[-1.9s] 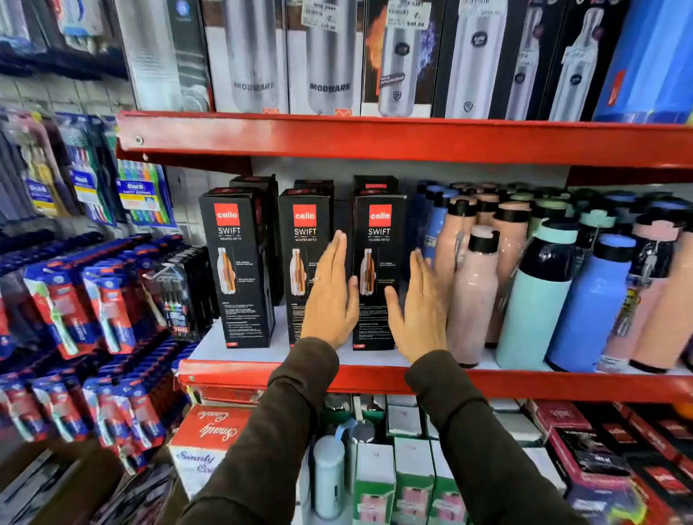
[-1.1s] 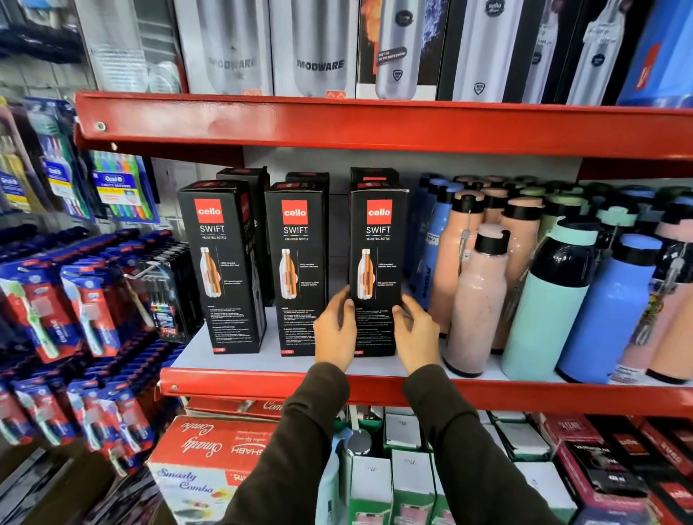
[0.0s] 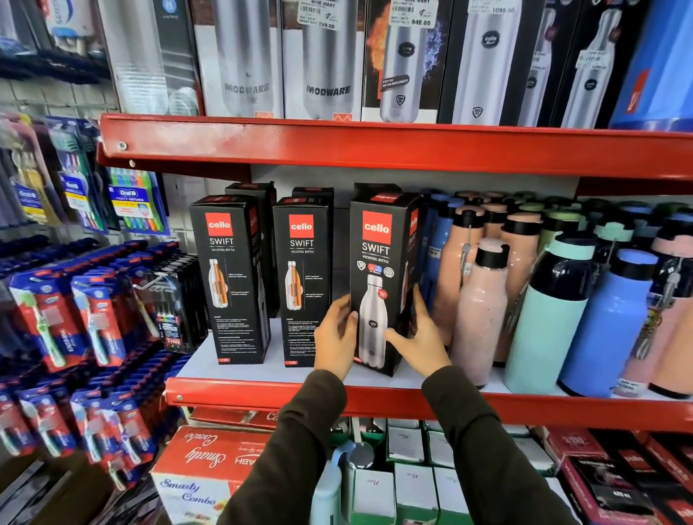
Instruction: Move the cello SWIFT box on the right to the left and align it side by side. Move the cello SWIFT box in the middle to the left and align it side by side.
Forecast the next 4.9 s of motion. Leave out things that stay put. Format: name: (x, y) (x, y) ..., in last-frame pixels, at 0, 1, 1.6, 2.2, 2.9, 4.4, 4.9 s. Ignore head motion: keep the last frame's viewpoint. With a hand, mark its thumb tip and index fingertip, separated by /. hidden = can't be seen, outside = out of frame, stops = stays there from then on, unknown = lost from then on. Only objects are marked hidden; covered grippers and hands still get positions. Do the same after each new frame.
left hand: (354, 316)/(352, 297) (353, 323)/(352, 299) (346, 318)/(346, 296) (273, 298)/(275, 289) (253, 311)/(282, 306) (276, 317)/(276, 299) (219, 307)/(224, 291)
right hand: (381, 331)/(411, 282) (389, 324)/(400, 284) (396, 326)/(401, 312) (325, 322)/(331, 300) (282, 328)/(330, 293) (313, 325)/(325, 290) (280, 305)/(284, 291)

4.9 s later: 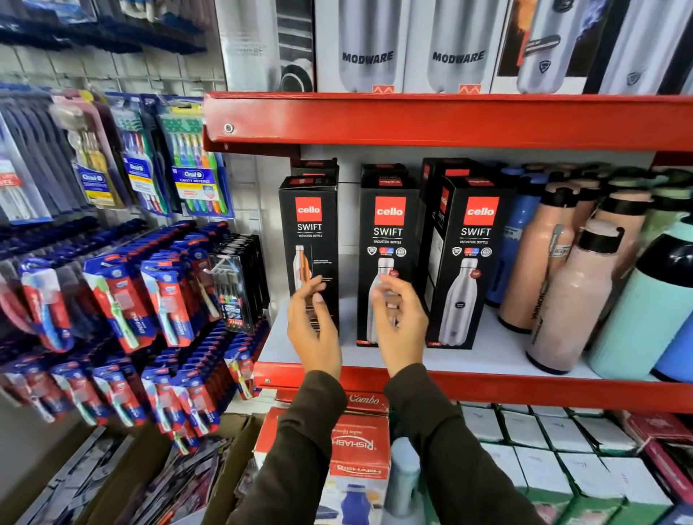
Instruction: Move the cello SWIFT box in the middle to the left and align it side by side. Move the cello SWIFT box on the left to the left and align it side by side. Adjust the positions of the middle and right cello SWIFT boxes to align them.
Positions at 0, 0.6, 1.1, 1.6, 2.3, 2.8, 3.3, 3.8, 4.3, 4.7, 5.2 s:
black cello SWIFT bottle box: (311, 258) (315, 261) (315, 258) (305, 261) (307, 262) (307, 265) (301, 276) stops
left hand: (316, 296)/(319, 279) (284, 294)/(290, 284) (257, 301)/(283, 293) (276, 299)/(278, 281) (290, 304)/(284, 288) (282, 301)/(286, 291) (275, 317)/(276, 308) (277, 329)/(266, 312) (368, 308)/(354, 276) (362, 304)/(365, 302) (361, 316)/(362, 313)
right hand: (376, 293)/(379, 278) (328, 310)/(337, 292) (288, 318)/(335, 284) (298, 320)/(323, 278) (325, 311)/(333, 278) (324, 305)/(329, 291) (324, 322)/(328, 309) (351, 321)/(350, 306) (407, 308)/(416, 288) (400, 304)/(408, 295) (408, 323)/(410, 309)

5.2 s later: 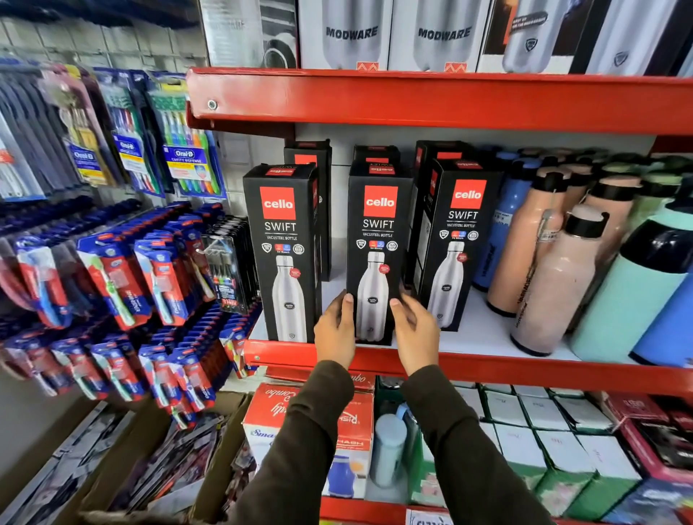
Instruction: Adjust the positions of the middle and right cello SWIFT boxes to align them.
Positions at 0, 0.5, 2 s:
left hand: (348, 296)/(350, 294) (349, 309)/(344, 302) (430, 293)/(427, 290)
right hand: (393, 304)/(397, 291) (398, 316)/(401, 304) (477, 295)/(474, 287)

